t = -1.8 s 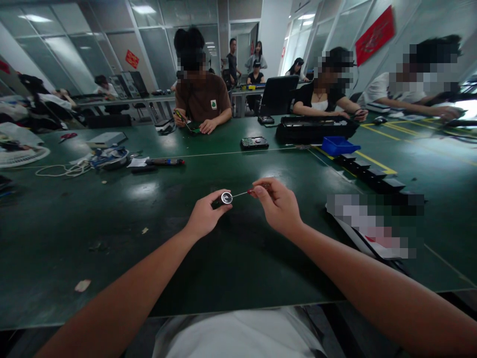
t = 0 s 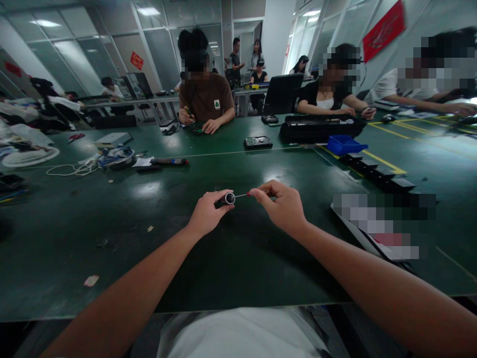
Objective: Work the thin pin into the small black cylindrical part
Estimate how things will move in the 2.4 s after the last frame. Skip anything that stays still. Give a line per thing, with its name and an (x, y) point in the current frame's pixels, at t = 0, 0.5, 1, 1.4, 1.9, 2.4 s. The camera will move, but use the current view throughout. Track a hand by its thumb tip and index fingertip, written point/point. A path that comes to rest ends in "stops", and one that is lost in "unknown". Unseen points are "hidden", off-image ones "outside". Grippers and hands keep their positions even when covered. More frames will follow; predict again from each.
black cylindrical part: (227, 200) (226, 200) (226, 202) (226, 203) (223, 197) (231, 209)
small round metal insert: hidden hidden hidden (232, 202) (242, 212) hidden
left hand: (232, 205)/(233, 191) (232, 206)/(233, 193) (231, 207)/(233, 193) (232, 209)/(234, 196) (229, 203)/(229, 191) (241, 213)/(238, 207)

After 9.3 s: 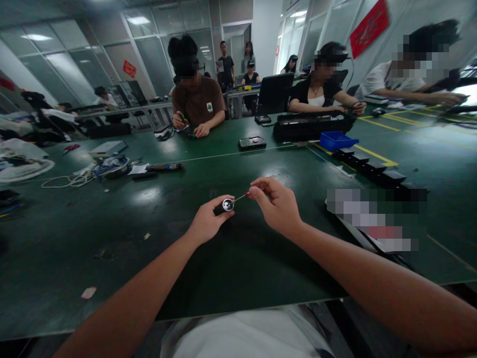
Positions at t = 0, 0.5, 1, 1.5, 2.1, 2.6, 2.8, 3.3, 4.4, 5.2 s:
right hand: (251, 189)/(250, 187) (248, 196)/(244, 195) (247, 196)/(242, 191) (254, 181)/(251, 187) (251, 184)/(249, 188) (246, 195)/(246, 196) (249, 186)/(246, 199) (247, 190)/(242, 201) (256, 179)/(256, 187) (250, 187)/(249, 189)

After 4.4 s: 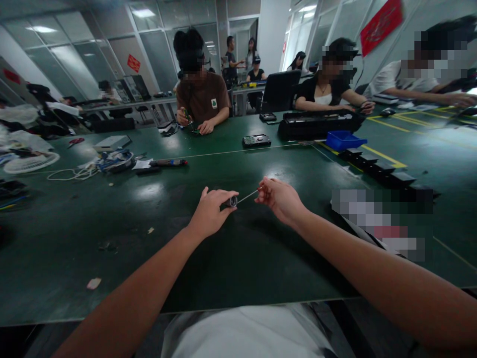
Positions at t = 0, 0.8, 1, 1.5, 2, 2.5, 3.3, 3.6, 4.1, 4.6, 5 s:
right hand: (262, 177)/(261, 185) (255, 185)/(254, 187) (256, 185)/(255, 188) (256, 186)/(256, 189) (257, 187)/(255, 189) (255, 189)/(254, 190) (251, 189)/(253, 192) (254, 186)/(251, 191) (257, 187)/(250, 181) (265, 174)/(264, 181) (259, 182)/(256, 186)

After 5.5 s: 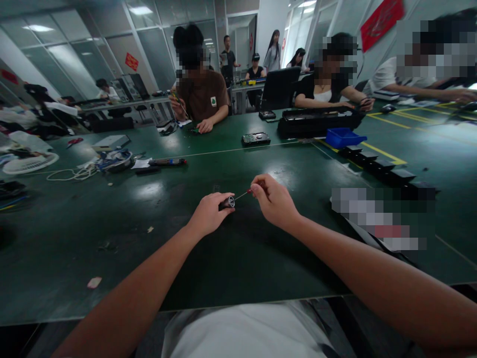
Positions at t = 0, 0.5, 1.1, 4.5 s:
thin red-handled pin tool: (247, 192) (253, 187) (254, 185) (247, 196)
black cylindrical part: (227, 203) (221, 194) (236, 203) hidden
left hand: (232, 209)/(235, 195) (225, 199)/(226, 187) (241, 206)/(240, 201) unknown
right hand: (253, 185)/(251, 188) (258, 179)/(256, 182) (261, 177)/(259, 180) (251, 184)/(250, 188)

